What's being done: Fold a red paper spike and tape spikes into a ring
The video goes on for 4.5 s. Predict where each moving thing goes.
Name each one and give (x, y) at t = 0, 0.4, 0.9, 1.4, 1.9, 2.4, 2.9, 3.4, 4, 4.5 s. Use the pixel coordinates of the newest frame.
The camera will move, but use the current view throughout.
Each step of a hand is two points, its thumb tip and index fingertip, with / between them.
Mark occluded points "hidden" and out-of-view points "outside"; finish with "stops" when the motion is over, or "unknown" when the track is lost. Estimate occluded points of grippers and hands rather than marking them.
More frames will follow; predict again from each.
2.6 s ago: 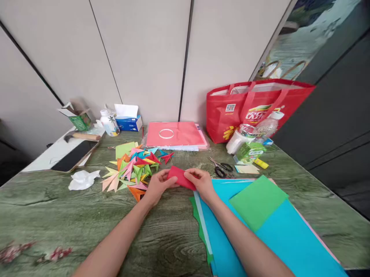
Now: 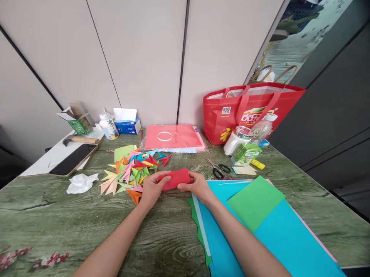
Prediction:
folded red paper: (175, 178) (174, 178) (178, 187) (178, 182) (177, 181) (183, 176) (179, 178) (176, 173) (183, 175) (170, 174)
left hand: (170, 176)/(171, 172) (169, 175)/(169, 170) (177, 182)/(179, 180) (182, 189)/(178, 180) (180, 187)/(176, 180) (176, 183)/(173, 176) (177, 181)/(176, 178) (175, 178)/(174, 173) (171, 181)/(175, 167) (170, 173)/(170, 170)
right hand: (179, 186)/(179, 176) (182, 184)/(184, 179) (179, 181)/(181, 179) (183, 177)/(183, 178) (179, 185)/(180, 183) (185, 181)/(184, 175) (181, 184)/(185, 177) (185, 179)/(190, 164) (188, 170)/(186, 170) (217, 171)/(213, 164)

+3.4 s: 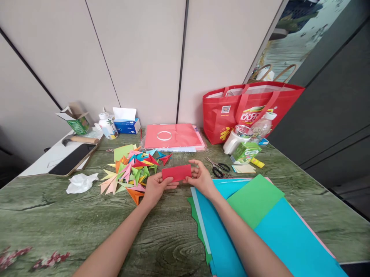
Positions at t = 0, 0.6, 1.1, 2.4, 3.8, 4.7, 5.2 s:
folded red paper: (176, 173) (183, 175) (170, 174) (168, 172) (169, 174) (167, 179) (169, 176)
black-handled scissors: (217, 167) (217, 167) (218, 165) (203, 162) (191, 181) stops
left hand: (175, 178)/(174, 173) (171, 181)/(175, 166) (170, 173)/(170, 170) (168, 172)/(168, 169) (170, 174)/(170, 172) (167, 171)/(167, 169) (179, 184)/(179, 183)
right hand: (185, 178)/(189, 164) (188, 170)/(186, 170) (216, 171)/(213, 163) (207, 162)/(206, 158) (181, 180)/(183, 176) (179, 183)/(183, 180) (181, 180)/(186, 177)

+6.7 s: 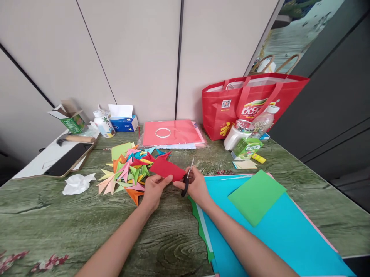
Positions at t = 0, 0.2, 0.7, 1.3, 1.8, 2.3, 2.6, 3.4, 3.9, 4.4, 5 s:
black-handled scissors: (187, 180) (188, 180) (190, 178) (189, 178) (196, 170) (191, 175) (188, 185) stops
left hand: (173, 177)/(172, 180) (174, 178)/(173, 183) (167, 172)/(163, 178) (174, 176)/(176, 176) (170, 173)/(170, 172) (167, 171)/(166, 172) (168, 172)/(168, 174) (171, 175)/(172, 179) stops
right hand: (173, 184)/(186, 175) (174, 183)/(185, 175) (178, 184)/(185, 171) (177, 183)/(183, 169) (185, 172)/(188, 165) (181, 179)/(181, 167) (179, 195)/(176, 184) (177, 197)/(181, 190) (178, 196)/(179, 188) (177, 198)/(177, 191) (176, 195)/(179, 191)

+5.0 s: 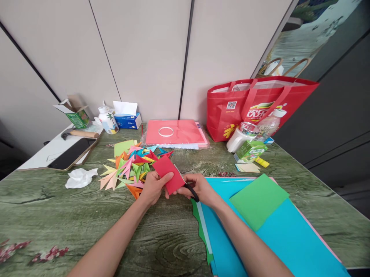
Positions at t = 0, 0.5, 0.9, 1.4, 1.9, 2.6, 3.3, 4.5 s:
black-handled scissors: (187, 186) (188, 187) (189, 187) (190, 187) (189, 185) (202, 165) (206, 161) (209, 162)
left hand: (174, 174)/(175, 177) (174, 174)/(177, 179) (177, 177)/(179, 182) (168, 168)/(171, 179) (169, 169)/(171, 180) (168, 168)/(172, 175) (172, 169)/(173, 169) (176, 177)/(174, 175)
right hand: (178, 194)/(180, 190) (180, 199)/(180, 190) (180, 197)/(183, 190) (178, 198)/(185, 190) (177, 195)/(184, 190) (196, 174)/(200, 162) (200, 164)/(198, 164) (181, 177)/(179, 173)

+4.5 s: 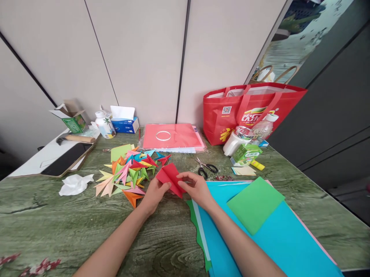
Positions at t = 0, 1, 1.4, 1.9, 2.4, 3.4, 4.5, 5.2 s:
folded red paper: (172, 179) (180, 181) (177, 195) (178, 194) (178, 194) (179, 195) (178, 192) (178, 192)
left hand: (173, 183)/(172, 180) (177, 193)/(183, 179) (176, 184)/(177, 181) (175, 182)/(175, 180) (174, 183)/(175, 181) (177, 183)/(179, 187) (180, 188)/(183, 189) (180, 192)/(184, 190)
right hand: (179, 182)/(177, 179) (189, 170)/(185, 171) (176, 189)/(177, 177) (178, 182)/(179, 179) (180, 182)/(181, 179) (181, 180)/(183, 182) stops

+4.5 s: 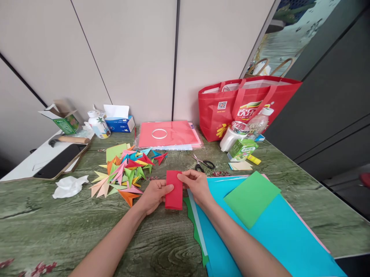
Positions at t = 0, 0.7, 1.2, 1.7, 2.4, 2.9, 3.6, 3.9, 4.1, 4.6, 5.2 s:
folded red paper: (174, 190) (174, 189) (174, 191) (173, 189) (172, 188) (173, 186) (174, 189) (177, 190) (178, 191) (174, 183) (175, 178)
left hand: (175, 186)/(179, 187) (176, 190)/(180, 187) (178, 191)/(179, 186) (178, 191)/(178, 187) (176, 187)/(176, 181) (173, 182)/(173, 184) (171, 182)/(166, 187) (171, 180)/(169, 182) (168, 178)/(168, 181) (176, 187)/(179, 186) (177, 186)/(176, 188)
right hand: (178, 175)/(180, 176) (178, 175)/(179, 177) (178, 175)/(181, 177) (178, 174)/(179, 176) (175, 180)/(176, 174) (176, 183)/(178, 183) (176, 185)/(180, 184) (178, 187)/(182, 185) (179, 186)/(182, 186) (178, 182)/(181, 181) (180, 176)/(184, 176)

